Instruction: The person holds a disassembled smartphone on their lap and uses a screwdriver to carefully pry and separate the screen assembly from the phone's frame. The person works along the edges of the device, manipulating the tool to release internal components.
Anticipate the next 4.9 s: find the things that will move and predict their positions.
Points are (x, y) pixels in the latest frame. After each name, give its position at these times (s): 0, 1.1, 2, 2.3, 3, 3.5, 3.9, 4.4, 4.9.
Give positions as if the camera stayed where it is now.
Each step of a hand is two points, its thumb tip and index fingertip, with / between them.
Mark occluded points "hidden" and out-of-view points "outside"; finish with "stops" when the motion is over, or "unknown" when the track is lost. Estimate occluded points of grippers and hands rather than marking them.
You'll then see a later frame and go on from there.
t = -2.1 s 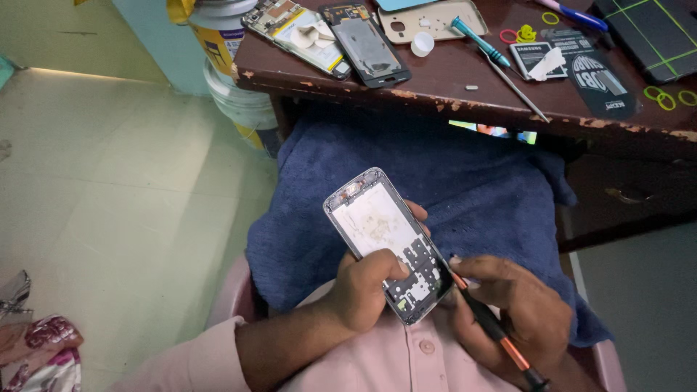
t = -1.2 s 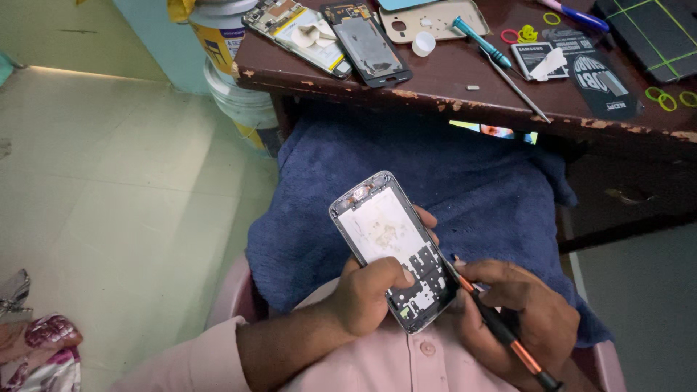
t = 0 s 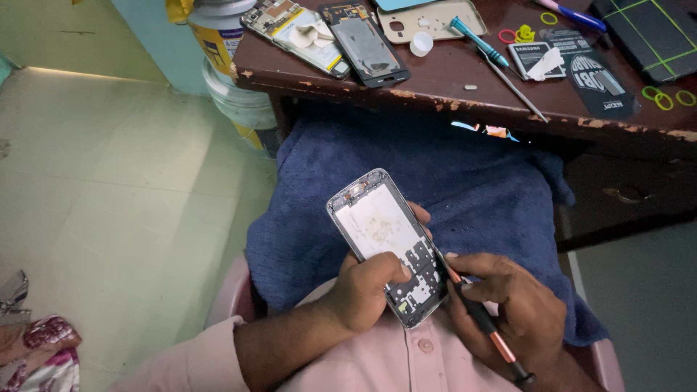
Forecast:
orange and black screwdriver: (479, 315) (495, 318) (487, 309) (490, 312) (494, 318) (492, 316) (488, 313) (485, 306) (492, 305)
left hand: (392, 270)/(421, 218) (396, 273)/(432, 222) (399, 277)/(429, 220) stops
right hand: (445, 288)/(471, 292) (458, 281)/(492, 284) (448, 274)/(477, 277) (451, 278)/(485, 278) (455, 282)/(492, 288) (451, 279)/(485, 283) (449, 275)/(479, 282) (443, 279)/(477, 274) (462, 268)/(486, 267)

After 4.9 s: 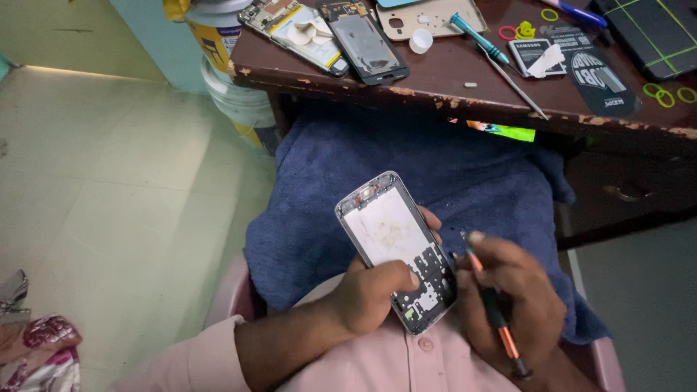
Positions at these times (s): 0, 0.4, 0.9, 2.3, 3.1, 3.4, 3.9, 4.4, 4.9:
disassembled smartphone frame with white and black interior: (396, 250) (412, 252) (415, 253) (415, 252) (409, 248) (406, 247) stops
orange and black screwdriver: (492, 307) (487, 286) (469, 279) (498, 263) (543, 258) (557, 261) (588, 275) (617, 289) (657, 304)
left hand: (403, 278)/(433, 223) (418, 286)/(447, 227) (423, 279)/(449, 242) (423, 275)/(451, 243) (415, 270)/(438, 227) (412, 269)/(437, 228) stops
right hand: (462, 269)/(487, 269) (445, 258)/(453, 247) (444, 252)/(456, 248) (466, 254)/(465, 261) (502, 241)/(497, 245) (520, 244)/(513, 251) (547, 257)/(537, 259) (585, 265)/(573, 274) (640, 284)/(631, 300)

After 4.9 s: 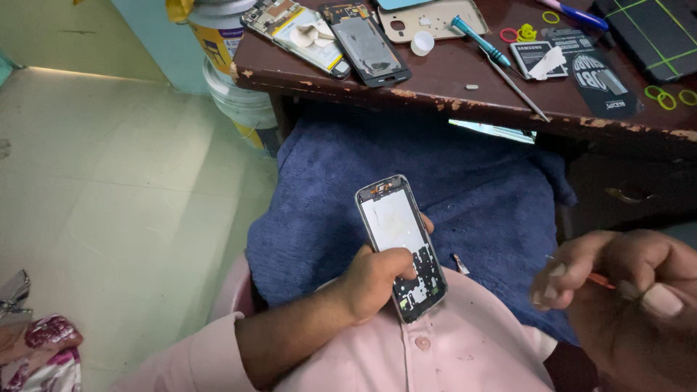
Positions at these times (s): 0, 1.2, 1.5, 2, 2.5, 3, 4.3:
orange and black screwdriver: (653, 305) (474, 296) (470, 295) (476, 292) (483, 300) (471, 300) (470, 298)
left hand: (407, 267)/(430, 230) (406, 278)/(435, 233) (405, 278)/(433, 232) (405, 278)/(433, 230) (410, 281)/(438, 235) stops
right hand: (636, 285)/(628, 301) (442, 278)/(462, 271) (444, 278)/(461, 268) (446, 275)/(469, 268) (448, 272)/(480, 272) (441, 277)/(466, 274) (441, 275)/(465, 271)

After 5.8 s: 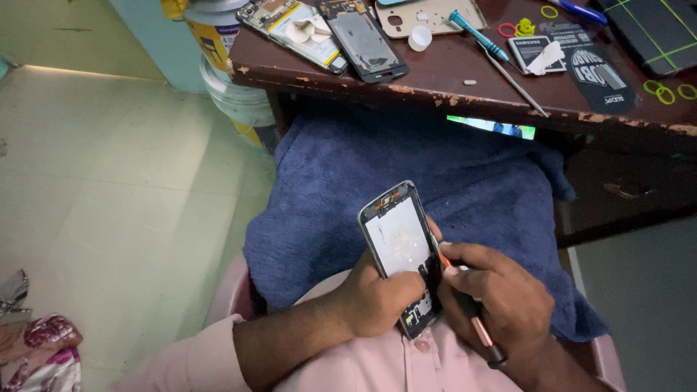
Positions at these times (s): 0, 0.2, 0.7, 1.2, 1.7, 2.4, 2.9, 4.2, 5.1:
orange and black screwdriver: (466, 299) (470, 298) (467, 301) (465, 298) (473, 302) (468, 296) (487, 278) (475, 299) (468, 301)
left hand: (412, 281)/(436, 246) (413, 284)/(437, 244) (412, 282)/(437, 246) (412, 282)/(437, 248) (413, 284)/(439, 243) (412, 283)/(437, 232) (421, 291)/(442, 215) (416, 285)/(440, 229) (415, 283)/(436, 227)
right hand: (438, 279)/(458, 279) (441, 275)/(465, 272) (440, 280)/(459, 279) (438, 277)/(458, 275) (438, 272)/(469, 275) (438, 270)/(461, 268) (445, 251)/(451, 231) (448, 272)/(471, 270) (435, 279)/(461, 275)

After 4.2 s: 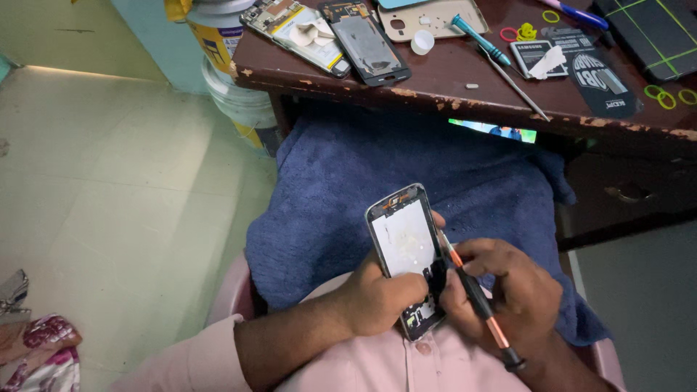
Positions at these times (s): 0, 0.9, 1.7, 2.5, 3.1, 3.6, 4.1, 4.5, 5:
orange and black screwdriver: (477, 297) (469, 300) (473, 300) (479, 297) (471, 296) (470, 298) (465, 296) (479, 293) (487, 261)
left hand: (418, 284)/(441, 228) (417, 282)/(437, 226) (417, 282)/(438, 230) (416, 284)/(440, 231) (414, 282)/(438, 231) (413, 284)/(436, 230) (412, 284)/(440, 233) (416, 282)/(441, 216) (430, 285)/(444, 212)
right hand: (449, 271)/(473, 269) (437, 278)/(463, 274) (440, 268)/(470, 276) (443, 267)/(475, 269) (439, 267)/(466, 272) (438, 274)/(464, 273) (435, 272)/(464, 272) (449, 262)/(479, 262) (450, 237)/(457, 239)

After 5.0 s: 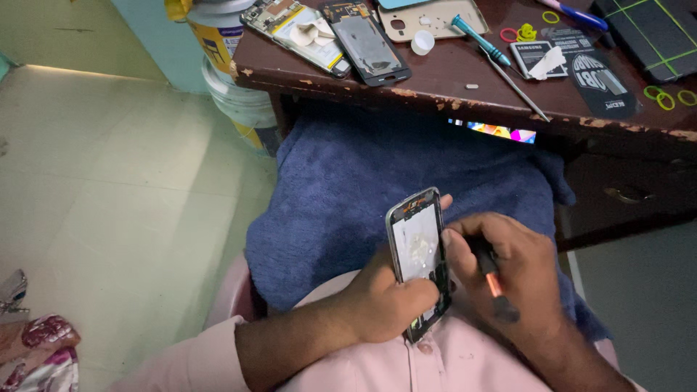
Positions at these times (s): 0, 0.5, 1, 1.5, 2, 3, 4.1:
orange and black screwdriver: (486, 260) (470, 265) (481, 264) (486, 269) (493, 269) (477, 263) (536, 272)
left hand: (429, 284)/(443, 211) (432, 285)/(459, 232) (431, 283)/(454, 214) (432, 284)/(454, 212) (428, 284)/(450, 210) (431, 279)/(450, 216) (427, 282)/(442, 206)
right hand: (448, 236)/(456, 238) (450, 235)/(459, 230) (462, 237)/(463, 240) (465, 241)/(468, 244) (466, 235)/(467, 234) (456, 236)/(462, 235) (501, 231)/(483, 244)

